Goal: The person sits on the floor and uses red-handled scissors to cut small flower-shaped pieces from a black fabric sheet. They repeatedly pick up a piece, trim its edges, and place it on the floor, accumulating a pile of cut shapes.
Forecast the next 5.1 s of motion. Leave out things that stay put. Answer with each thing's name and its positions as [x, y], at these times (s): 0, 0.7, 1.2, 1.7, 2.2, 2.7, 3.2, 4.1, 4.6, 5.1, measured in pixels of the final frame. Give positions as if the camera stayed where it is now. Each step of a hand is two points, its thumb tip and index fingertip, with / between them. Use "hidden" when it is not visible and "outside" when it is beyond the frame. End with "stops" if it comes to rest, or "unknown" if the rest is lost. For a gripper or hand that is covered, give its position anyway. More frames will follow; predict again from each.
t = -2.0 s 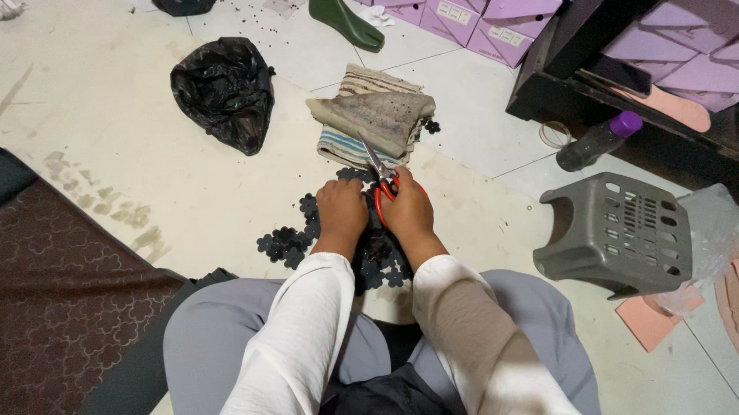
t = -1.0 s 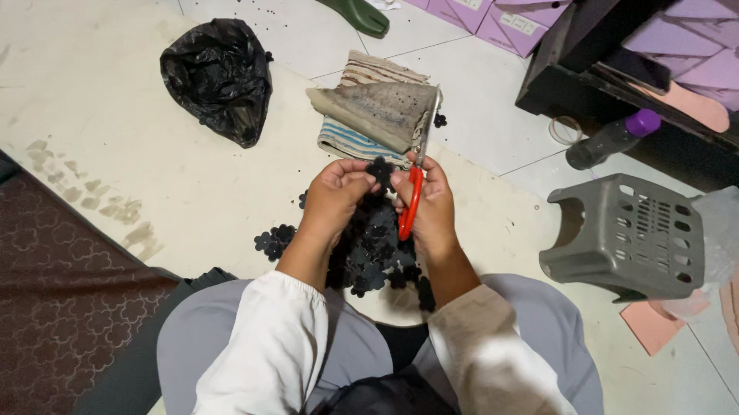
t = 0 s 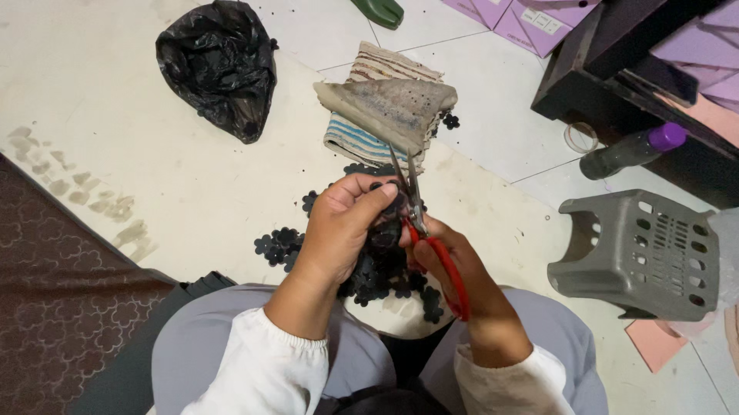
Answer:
red-handled scissors: [419, 228] [425, 230] [424, 226] [418, 230] [420, 229] [418, 226] [453, 202] [457, 210] [444, 216] [443, 210]
black plastic bag: [218, 68] [218, 68] [218, 68] [218, 68] [218, 68] [218, 68] [218, 68] [218, 68] [224, 76] [253, 135]
black fabric flower: [389, 196] [398, 198] [396, 198] [392, 194] [392, 194] [392, 193] [397, 210] [416, 215] [410, 223] hidden
left hand: [387, 188]/[395, 189] [398, 188]/[398, 194] [397, 190]/[402, 192] [396, 190]/[399, 192] [398, 189]/[397, 193] [397, 189]/[398, 193] [403, 221]/[394, 188] [333, 146]/[320, 130] [279, 163]/[269, 157] [277, 185]/[278, 175]
right hand: [415, 240]/[401, 240] [418, 244]/[400, 223] [422, 239]/[403, 224] [417, 242]/[405, 250] [409, 243]/[397, 218] [405, 240]/[398, 219] [420, 217]/[425, 189] [419, 223]/[431, 198] [411, 231]/[420, 209] [411, 225]/[419, 205]

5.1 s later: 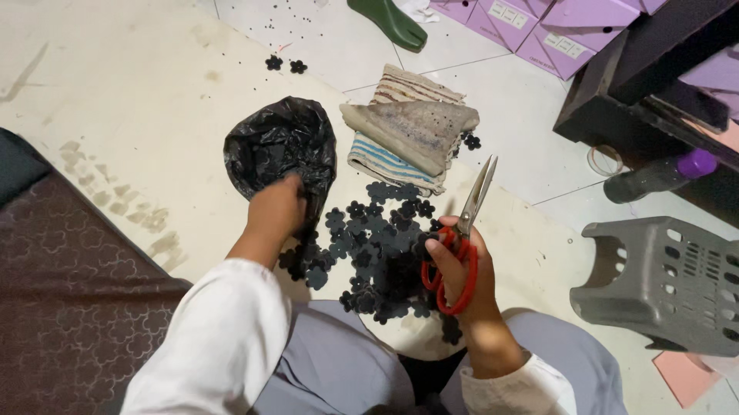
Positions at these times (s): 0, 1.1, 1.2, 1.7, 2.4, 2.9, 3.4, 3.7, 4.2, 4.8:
red-handled scissors: [463, 231] [442, 236] [437, 229] [344, 170] [558, 180] [547, 244] [576, 241] [603, 232] [516, 236] [496, 212]
black plastic bag: [281, 152] [292, 156] [291, 153] [286, 176] [513, 201] [563, 268] [567, 270] [580, 279] stops
black fabric flower: hidden hidden hidden hidden hidden hidden hidden hidden [407, 230] [436, 226]
left hand: [300, 200]/[300, 189] [242, 151]/[236, 150] [242, 137]/[241, 141] [234, 145]/[263, 146] [424, 201]/[445, 188] [498, 267]/[516, 254] [500, 280]/[505, 246] [447, 263]/[455, 256] [402, 225]/[405, 219] [424, 227]/[422, 194]
right hand: [431, 244]/[440, 224] [417, 251]/[423, 232] [412, 246]/[417, 226] [312, 180]/[322, 157] [540, 173]/[575, 148] [540, 250]/[564, 213] [561, 228]/[572, 219] [586, 231]/[578, 221] [498, 241]/[493, 225] [454, 232]/[469, 200]

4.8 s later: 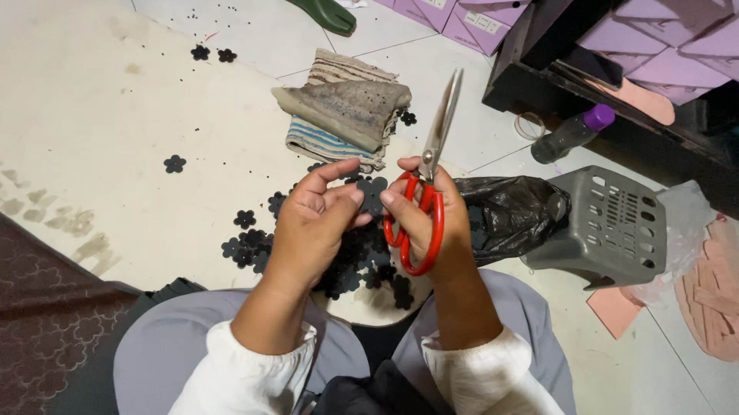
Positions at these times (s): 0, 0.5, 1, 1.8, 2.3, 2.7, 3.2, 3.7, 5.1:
red-handled scissors: [425, 173] [436, 181] [439, 189] [420, 182] [406, 206] [432, 191] [428, 190] [407, 205] [381, 230]
black fabric flower: [372, 194] [380, 192] [384, 194] [383, 199] [382, 203] [367, 204] [371, 201] [355, 189] [343, 193]
left hand: [360, 196]/[357, 165] [371, 206]/[369, 175] [361, 207]/[362, 176] [371, 207]/[369, 182] [370, 200]/[366, 177] [363, 202]/[362, 164] [336, 174]/[353, 172] [354, 191]/[363, 189] [348, 191]/[350, 197]
right hand: [388, 197]/[401, 165] [401, 196]/[414, 171] [402, 201]/[415, 178] [385, 205]/[402, 178] [387, 214]/[396, 183] [389, 205]/[408, 181] [386, 209]/[407, 178] [380, 222]/[385, 198] [369, 246]/[364, 229]

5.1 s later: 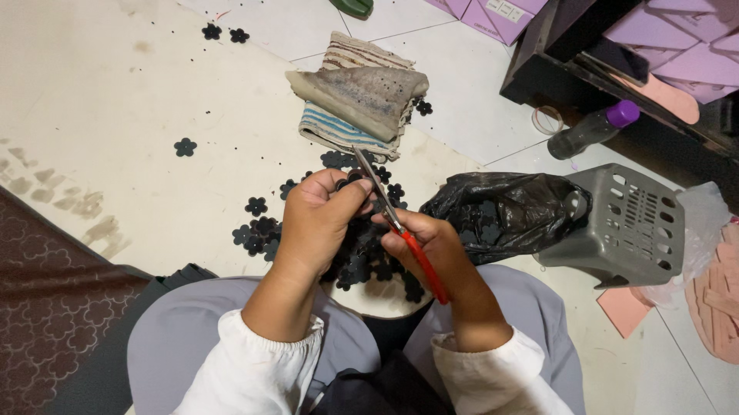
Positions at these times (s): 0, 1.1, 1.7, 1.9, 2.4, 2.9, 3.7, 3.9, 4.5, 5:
red-handled scissors: [395, 222] [406, 211] [429, 192] [489, 182] [509, 191] [421, 193] [412, 170] [417, 178] [417, 187] [424, 187]
black fabric flower: [359, 183] [363, 181] [391, 217] hidden hidden hidden hidden hidden hidden hidden
left hand: [364, 181]/[366, 188] [364, 181]/[379, 176] [399, 230]/[378, 226] [373, 200]/[358, 209] [357, 232]/[355, 220] [361, 197]/[357, 188] [346, 185]/[351, 186] [345, 179]/[348, 185] [343, 177]/[357, 194] [364, 218]/[365, 212]
right hand: [383, 238]/[377, 221] [401, 217]/[382, 204] [407, 217]/[411, 190] [463, 194]/[475, 173] [482, 200]/[496, 183] [394, 209]/[403, 183] [372, 193]/[390, 162] [380, 194]/[398, 168] [381, 205]/[394, 180] [396, 202]/[400, 181]

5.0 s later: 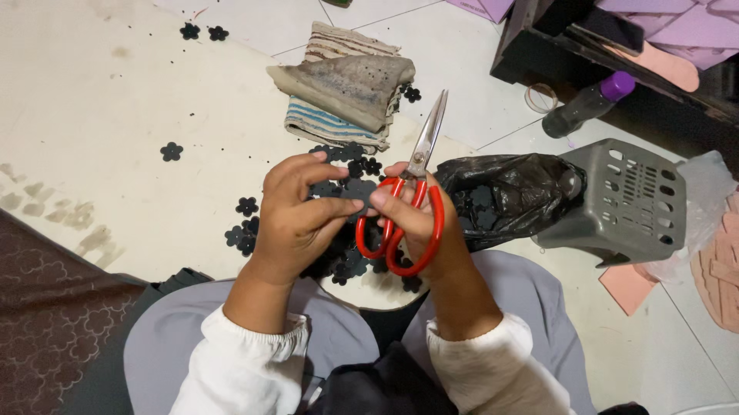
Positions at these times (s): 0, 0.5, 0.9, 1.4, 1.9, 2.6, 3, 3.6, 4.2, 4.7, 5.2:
red-handled scissors: [413, 176] [409, 184] [391, 192] [412, 180] [419, 177] [426, 178] [423, 180] [426, 175] [501, 165] [403, 177] [408, 177]
black fabric flower: [361, 195] [355, 201] [361, 197] [359, 199] [367, 194] [379, 191] [375, 193] [385, 202] hidden hidden hidden
left hand: [353, 211]/[353, 205] [324, 166]/[350, 186] [354, 206]/[351, 209] [330, 179]/[354, 192] [354, 195]/[359, 186] [328, 184]/[337, 156] [334, 178]/[359, 189] [348, 181]/[352, 166] [345, 231]/[338, 203] [355, 205]/[347, 163] [368, 212]/[360, 165]
right hand: [386, 193]/[389, 172] [375, 210]/[385, 180] [361, 223]/[367, 192] [376, 207]/[386, 178] [385, 201]/[396, 172] [390, 198]/[403, 170] [391, 198]/[400, 172] [399, 200]/[406, 175] [478, 178]/[490, 165] [378, 206]/[388, 169] [386, 203]/[391, 174]

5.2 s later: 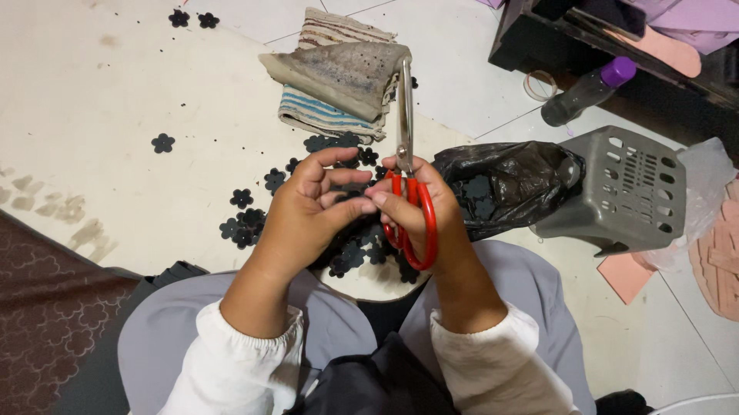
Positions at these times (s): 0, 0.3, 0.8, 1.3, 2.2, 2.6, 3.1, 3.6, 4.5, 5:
red-handled scissors: [404, 167] [400, 171] [418, 171] [426, 170] [421, 174] [423, 174] [431, 172] [415, 174] [515, 150] [399, 171]
black fabric flower: [359, 191] [365, 193] [366, 184] [367, 187] [363, 197] [367, 195] [373, 191] [375, 190] hidden hidden
left hand: [365, 203]/[355, 155] [357, 178]/[364, 145] [367, 191]/[365, 186] [334, 166]/[356, 182] [372, 218]/[357, 183] [306, 162]/[354, 183] [358, 196]/[362, 188] [373, 197]/[375, 188] [323, 207]/[317, 200] [334, 183]/[333, 172]
right hand: [383, 193]/[387, 164] [375, 200]/[383, 167] [385, 190]/[400, 163] [391, 191]/[406, 167] [386, 199]/[404, 168] [387, 198]/[403, 170] [407, 179]/[413, 163] [381, 200]/[397, 170] [490, 158]/[507, 149] [375, 192]/[388, 166]

